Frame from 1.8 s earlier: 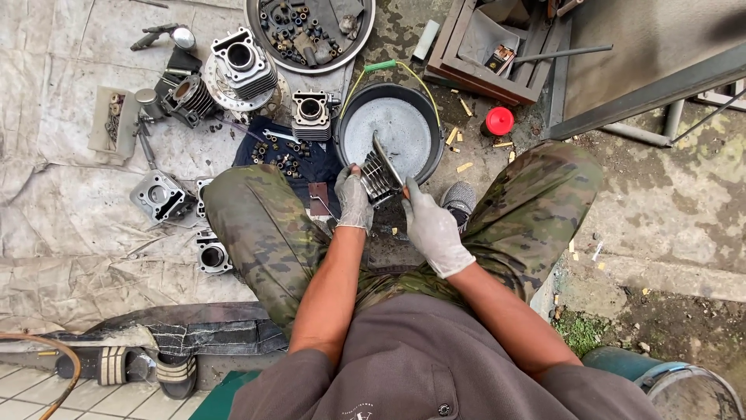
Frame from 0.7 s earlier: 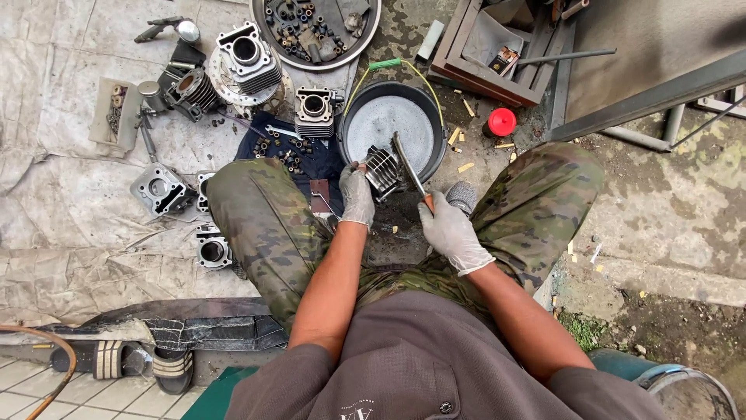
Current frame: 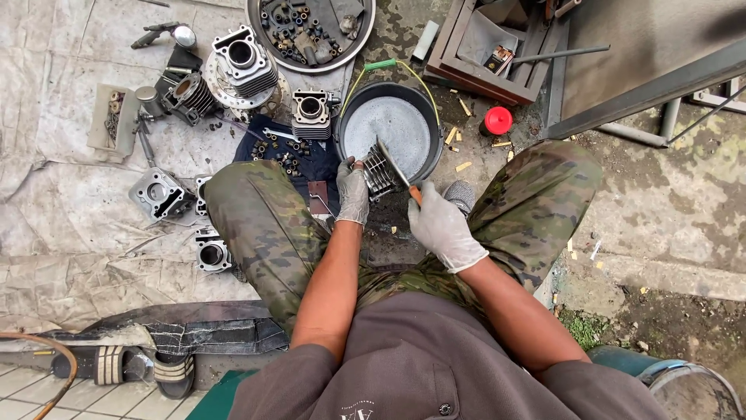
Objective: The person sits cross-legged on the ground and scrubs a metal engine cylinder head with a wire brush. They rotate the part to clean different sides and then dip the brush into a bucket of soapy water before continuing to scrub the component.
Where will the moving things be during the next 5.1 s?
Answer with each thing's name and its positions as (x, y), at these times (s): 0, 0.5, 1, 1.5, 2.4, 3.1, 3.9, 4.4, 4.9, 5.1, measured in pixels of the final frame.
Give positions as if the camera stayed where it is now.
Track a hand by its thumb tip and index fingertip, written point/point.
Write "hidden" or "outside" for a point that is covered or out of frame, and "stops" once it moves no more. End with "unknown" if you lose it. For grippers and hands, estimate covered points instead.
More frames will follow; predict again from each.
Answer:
orange-handled wire brush: (399, 173) (385, 167) (380, 162) (371, 150) (390, 147) (391, 158) (388, 158) (451, 133) (439, 191) (431, 195)
right hand: (410, 204)/(417, 192) (396, 191)/(399, 175) (393, 187)/(396, 176) (382, 176)/(385, 165) (403, 171)/(407, 159) (404, 179)/(409, 171) (401, 181)/(404, 175) (456, 163)/(459, 156) (441, 194)/(439, 203) (438, 196)/(438, 205)

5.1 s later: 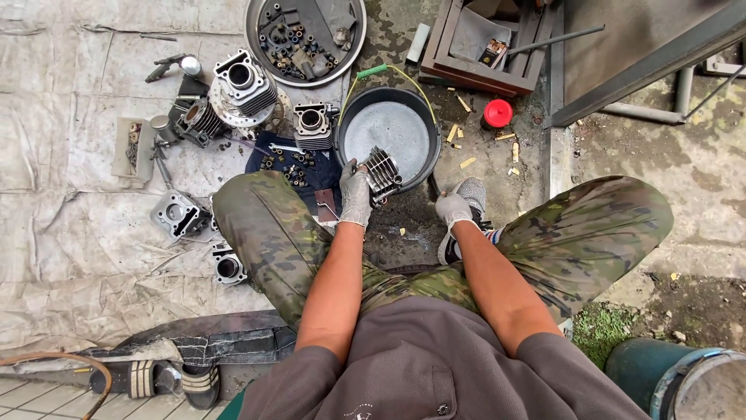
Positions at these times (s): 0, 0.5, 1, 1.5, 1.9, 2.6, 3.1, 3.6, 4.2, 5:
finned metal engine cylinder head: (381, 174) (380, 173) (378, 174) (371, 189) (363, 187) (339, 177) (354, 171) (383, 138) (386, 119) (383, 116)
orange-handled wire brush: (436, 191) (386, 223) hidden hidden hidden (364, 205) (377, 208) stops
left hand: (368, 165)/(360, 157) (366, 170)/(357, 159) (367, 168)/(355, 159) (357, 181)/(351, 167) (348, 173)/(348, 164) (312, 166)/(312, 168) (331, 158)/(326, 152) (365, 121)/(354, 106) (352, 113)/(354, 101) (349, 106)/(356, 94)
right hand: (443, 192)/(444, 201) (396, 220)/(405, 221) (370, 217)/(374, 217) (377, 223)/(383, 226) (376, 219)/(380, 220) (374, 212)/(371, 200) (384, 217)/(393, 217) (400, 96)/(390, 109) (387, 106)/(401, 88) (388, 114)/(400, 84)

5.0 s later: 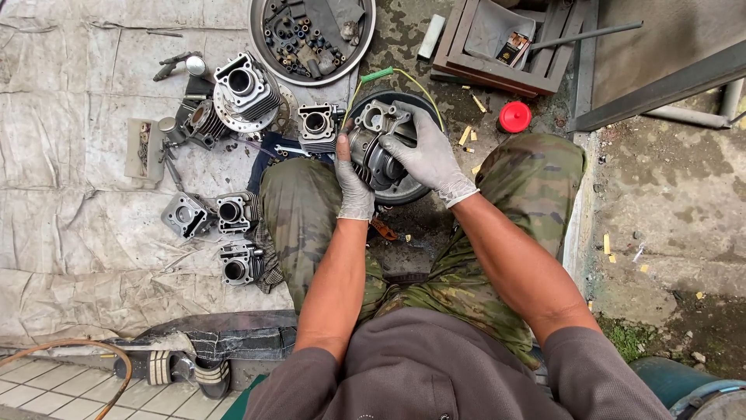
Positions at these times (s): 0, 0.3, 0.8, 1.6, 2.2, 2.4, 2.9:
finned metal engine cylinder head: (380, 142) (379, 141) (375, 140) (375, 140) (380, 153) (386, 171) (367, 197)
left hand: (343, 133)/(352, 116) (341, 137)/(350, 121) (338, 140)/(346, 115) (340, 148)/(350, 132) (342, 140)/(359, 133) (354, 158)/(375, 153) (349, 186)/(366, 181)
right hand: (384, 143)/(398, 108) (379, 148)/(395, 104) (376, 150)/(391, 101) (377, 148)/(392, 101) (375, 141)/(392, 114) (372, 150)/(396, 135) (352, 203)/(378, 157)

